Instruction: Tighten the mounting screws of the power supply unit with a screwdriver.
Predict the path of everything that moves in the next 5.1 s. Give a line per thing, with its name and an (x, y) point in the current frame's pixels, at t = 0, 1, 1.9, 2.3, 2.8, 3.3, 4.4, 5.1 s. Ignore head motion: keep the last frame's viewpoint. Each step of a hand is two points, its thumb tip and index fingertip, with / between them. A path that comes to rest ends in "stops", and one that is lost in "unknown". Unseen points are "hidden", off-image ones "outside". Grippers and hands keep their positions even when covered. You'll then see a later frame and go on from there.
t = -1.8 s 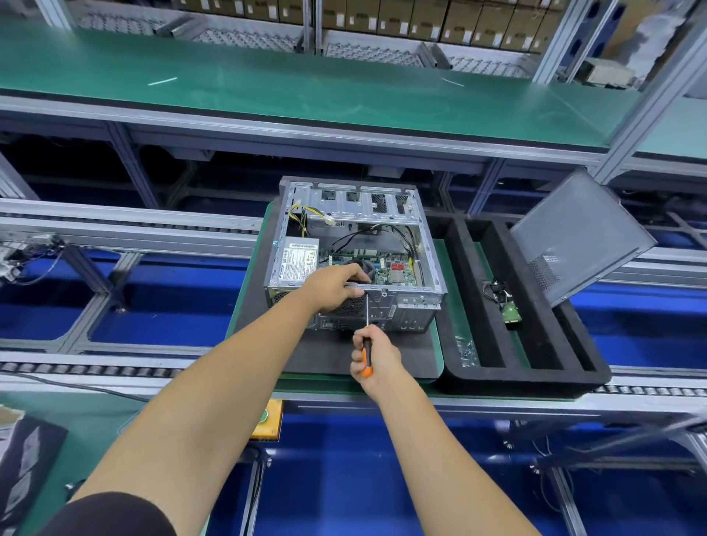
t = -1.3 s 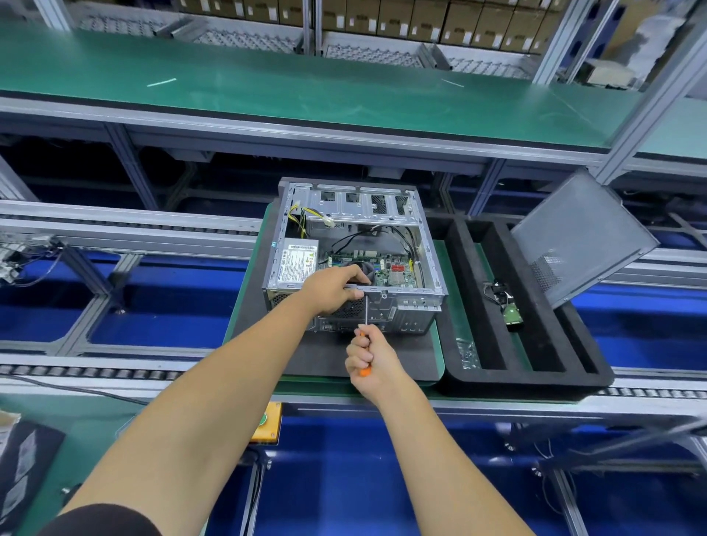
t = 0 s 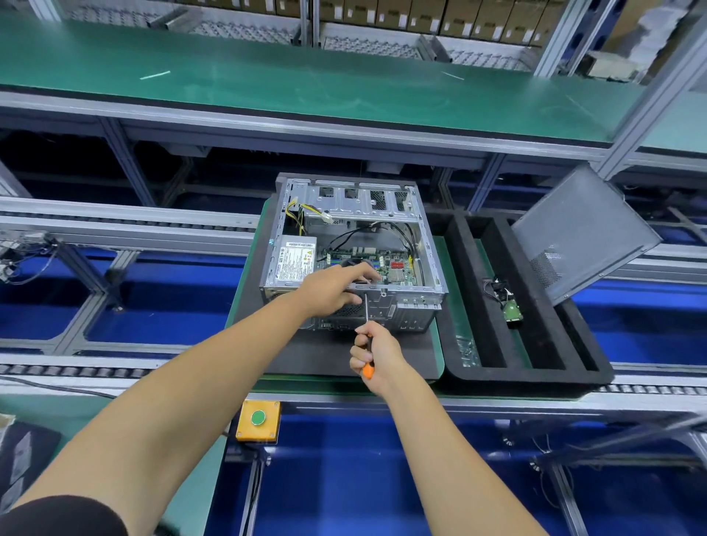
orange and black handled screwdriver: (368, 337) (373, 332) (366, 338) (366, 335) (369, 336) (365, 336) (352, 267) (355, 268)
left hand: (358, 298)/(375, 283) (363, 300)/(366, 300) (360, 297)/(368, 299) (365, 297)/(369, 297) (356, 293)/(365, 295) (350, 292)/(359, 275) (342, 295)/(346, 270) (277, 343)/(263, 335)
right hand: (356, 336)/(365, 339) (359, 337)/(364, 342) (359, 338)/(354, 346) (365, 338)/(359, 349) (360, 345)/(370, 344) (358, 332)/(354, 341) (348, 275)/(357, 287) (347, 286)/(358, 285)

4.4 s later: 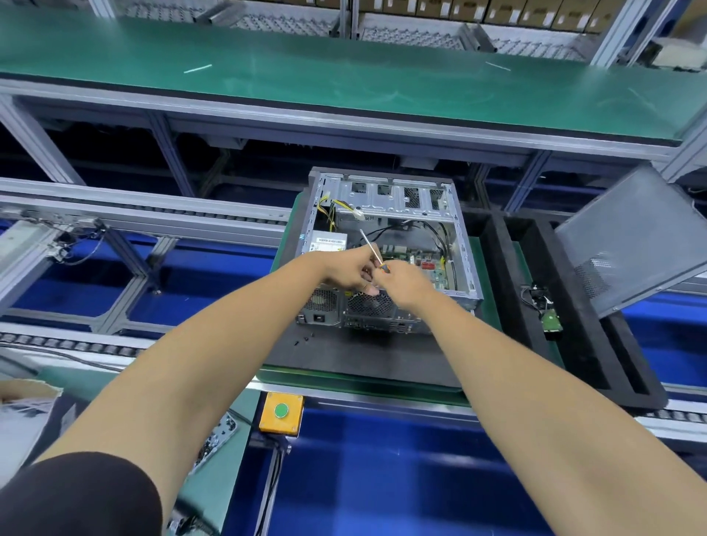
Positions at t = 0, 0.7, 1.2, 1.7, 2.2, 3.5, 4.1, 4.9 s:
left hand: (371, 294)/(376, 269) (303, 339)/(290, 329) (300, 335)/(292, 337) (350, 302)/(346, 303) (355, 295)/(351, 298) (351, 292)/(349, 297) (353, 289)/(341, 290) (337, 291)/(353, 288)
right hand: (378, 274)/(387, 288) (376, 286)/(388, 285) (366, 286)/(377, 284) (362, 270)/(364, 280) stops

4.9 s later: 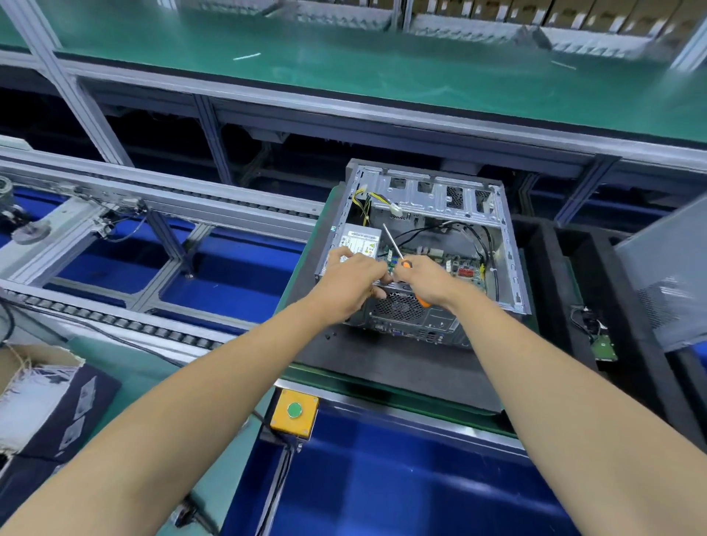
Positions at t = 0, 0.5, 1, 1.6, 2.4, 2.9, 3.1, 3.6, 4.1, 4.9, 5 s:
orange and black handled screwdriver: (405, 264) (407, 264) (408, 264) (415, 290) (387, 341) (385, 334) (385, 335) (383, 334) (378, 334) (370, 340) (366, 337)
left hand: (364, 289)/(382, 288) (383, 292)/(378, 282) (379, 286)/(377, 282) (386, 297)/(382, 278) (375, 292)/(379, 291) stops
right hand: (396, 274)/(400, 280) (396, 276)/(409, 278) (396, 275)/(405, 280) (404, 296)/(411, 309) (386, 344)/(374, 354) (382, 340)/(369, 350) (383, 344)/(376, 353) (377, 354)/(379, 355) (366, 348)/(373, 348) (363, 342)/(354, 349) (358, 340)/(348, 348)

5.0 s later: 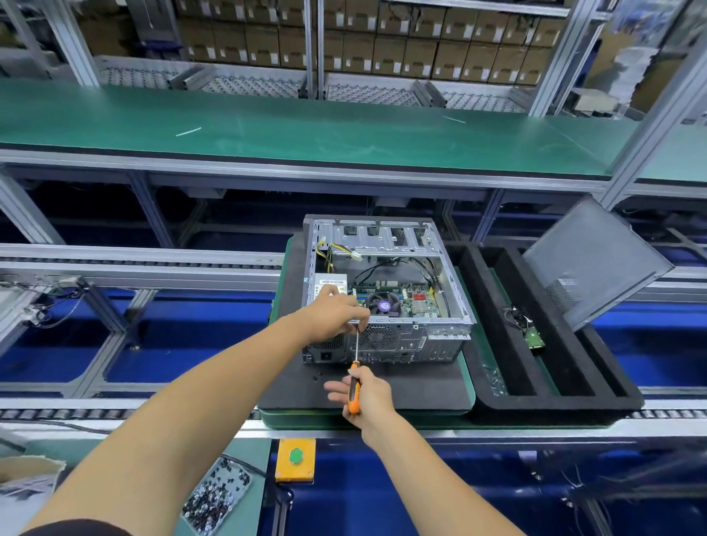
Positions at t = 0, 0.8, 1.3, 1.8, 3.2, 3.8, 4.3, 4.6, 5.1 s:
right hand: (349, 374)/(342, 383) (349, 378)/(348, 383) (359, 374)/(365, 382) (365, 376)/(364, 385) (353, 373)/(361, 377) (351, 367)/(355, 372) (350, 374)/(355, 376) (356, 370)/(360, 376) (347, 378)/(348, 381)

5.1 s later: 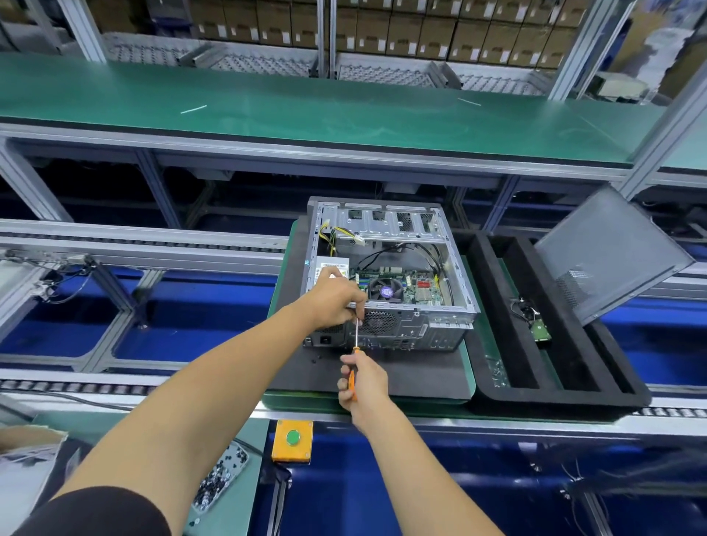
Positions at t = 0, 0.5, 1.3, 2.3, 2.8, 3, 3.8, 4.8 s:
orange and black handled screwdriver: (356, 355) (348, 356) (352, 356) (355, 366) (357, 357) (351, 352) (347, 355) (301, 353)
left hand: (349, 314)/(357, 318) (351, 315)/(356, 305) (351, 320)/(361, 295) (351, 337)/(367, 367) (356, 353)/(363, 371) (360, 357)/(347, 363) (351, 345)/(348, 366) (318, 360)/(302, 369)
right hand: (345, 362)/(345, 366) (341, 354)/(338, 361) (344, 356)/(347, 357) (363, 316)/(371, 320) (369, 310)/(356, 295) stops

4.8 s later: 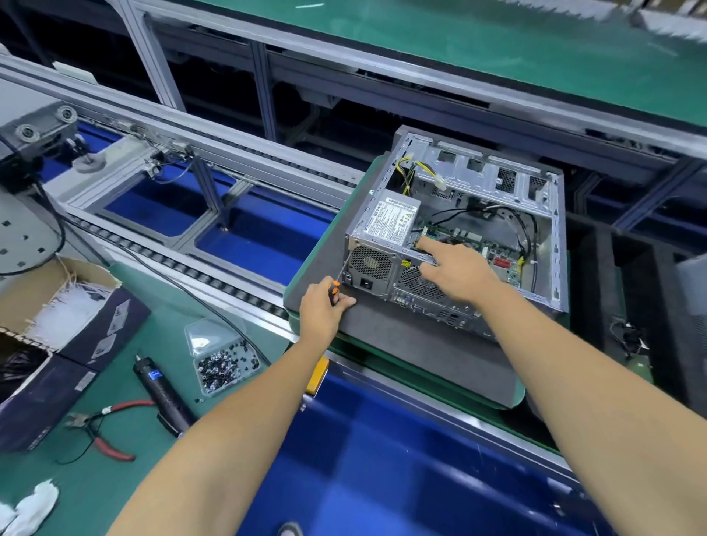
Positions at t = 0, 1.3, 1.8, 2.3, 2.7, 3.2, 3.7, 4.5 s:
orange and black handled screwdriver: (336, 286) (357, 325) (355, 328) (372, 344) (382, 349) (383, 348) (379, 336) (369, 315)
left hand: (351, 301)/(331, 303) (327, 292)/(320, 279) (327, 296)/(321, 280) (361, 299)/(357, 297) (334, 299)/(329, 289) (356, 297)/(350, 298) (348, 305)/(342, 291) (227, 367)/(235, 358)
right hand: (426, 262)/(420, 247) (359, 333)/(348, 340) (356, 334)/(345, 346) (370, 353)/(374, 352) (380, 355)/(387, 355) (381, 353)/(386, 354) (376, 336)/(384, 339) (370, 314)/(375, 315)

